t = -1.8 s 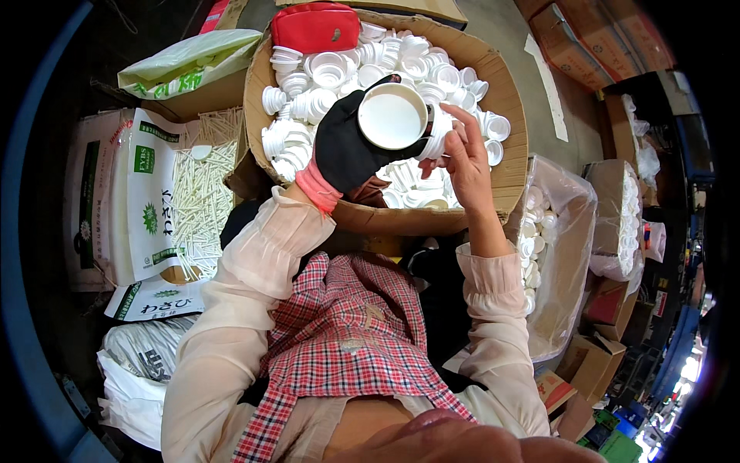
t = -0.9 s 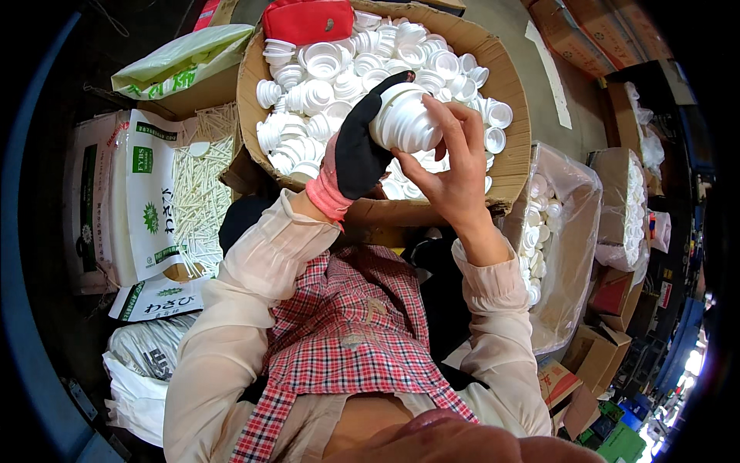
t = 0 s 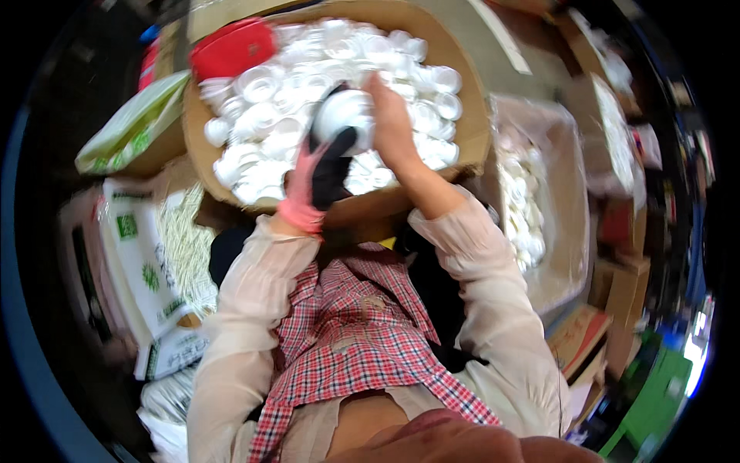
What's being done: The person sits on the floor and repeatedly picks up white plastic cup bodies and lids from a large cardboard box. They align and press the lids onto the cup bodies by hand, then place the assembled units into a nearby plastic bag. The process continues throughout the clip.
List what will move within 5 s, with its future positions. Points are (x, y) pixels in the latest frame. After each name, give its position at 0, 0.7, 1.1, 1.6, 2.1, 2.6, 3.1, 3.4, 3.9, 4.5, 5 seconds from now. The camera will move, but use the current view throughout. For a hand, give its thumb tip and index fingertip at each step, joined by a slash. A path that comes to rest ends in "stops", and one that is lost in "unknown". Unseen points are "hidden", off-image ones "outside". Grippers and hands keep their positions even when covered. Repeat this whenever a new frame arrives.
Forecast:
white stepped plastic lid: (351, 123) (512, 231) (485, 239) hidden hidden hidden hidden hidden hidden hidden hidden
left hand: (351, 135)/(341, 105) (360, 148)/(363, 137) (358, 167)/(372, 146) (216, 313)/(207, 308) (280, 358)/(277, 351) (269, 339)/(263, 331) (268, 336)/(260, 331) (267, 333)/(256, 328) (267, 333)/(256, 329) (267, 331)/(255, 325) (271, 327)/(258, 321)
right hand: (373, 73)/(346, 97) (512, 230)/(517, 228) (485, 234)/(495, 240) (525, 193)/(522, 187) (407, 197)/(406, 188) (419, 190)/(418, 183) (423, 189)/(422, 182) stops

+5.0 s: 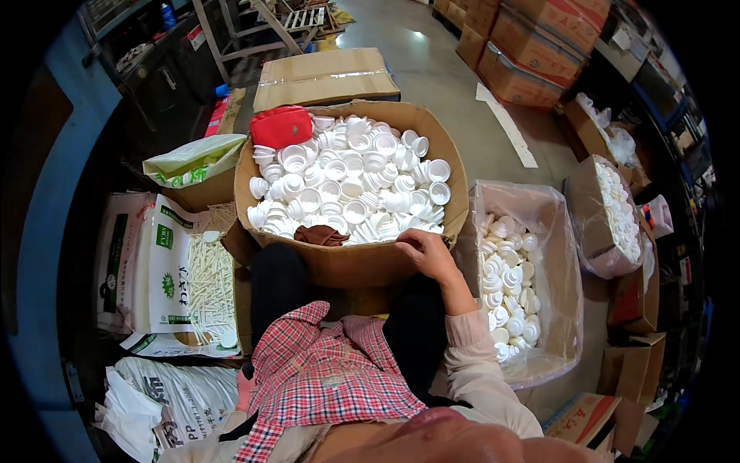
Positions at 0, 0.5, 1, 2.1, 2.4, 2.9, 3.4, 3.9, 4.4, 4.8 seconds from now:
brown cloth: (320, 235) (320, 235) (320, 235) (320, 235) (313, 243) (314, 214) (316, 199) (327, 175) (340, 233) (347, 231)
shallow off-white plastic cup body: (210, 236) (210, 236) (210, 236) (215, 235) (205, 208) (284, 181) (328, 182) (331, 202) (319, 201) hidden
shallow white plastic cup body: (228, 339) (228, 339) (228, 339) (198, 241) (191, 199) hidden hidden hidden hidden hidden
left hand: (256, 367)/(246, 360) (266, 371)/(254, 361) (205, 315)/(198, 314) (223, 237)/(207, 232) (204, 207)/(200, 197) (268, 161)/(286, 159) (324, 193)/(329, 176) (311, 178)/(327, 169) (258, 164)/(264, 162) (287, 188)/(277, 186)
right hand: (400, 246)/(400, 243) (403, 241)/(403, 241) (403, 239)/(403, 238) (342, 245)/(344, 247) (330, 243)/(327, 230) (325, 205)/(327, 201) (321, 206)/(314, 194) (333, 192)/(322, 173) (328, 211)/(327, 201) (336, 200)/(337, 196)

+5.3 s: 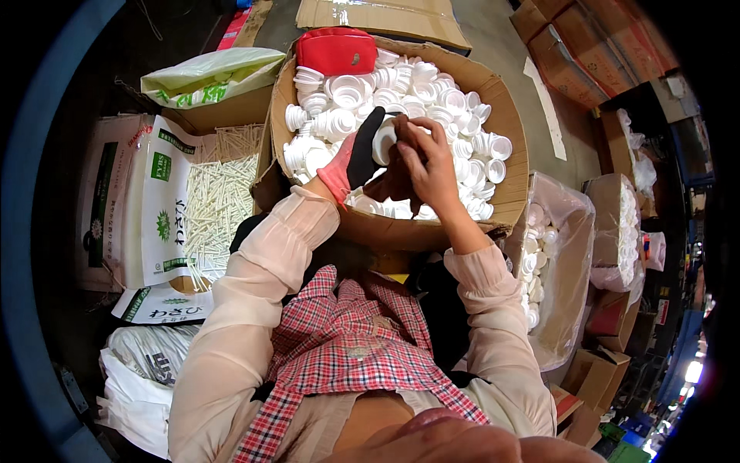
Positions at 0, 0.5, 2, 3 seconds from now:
brown cloth: (399, 171) (412, 148) (370, 188) (370, 188)
shallow white plastic cup body: (385, 141) (391, 145) (373, 119) (385, 126)
white stepped plastic lid: hidden hidden (425, 159) (450, 136)
left hand: (395, 141)/(402, 123) (399, 142)/(406, 128) (364, 111)/(377, 88) (344, 85)/(410, 94)
right hand: (401, 150)/(400, 131) (410, 169)/(402, 143) (434, 179)/(422, 149) (473, 144)/(460, 111)

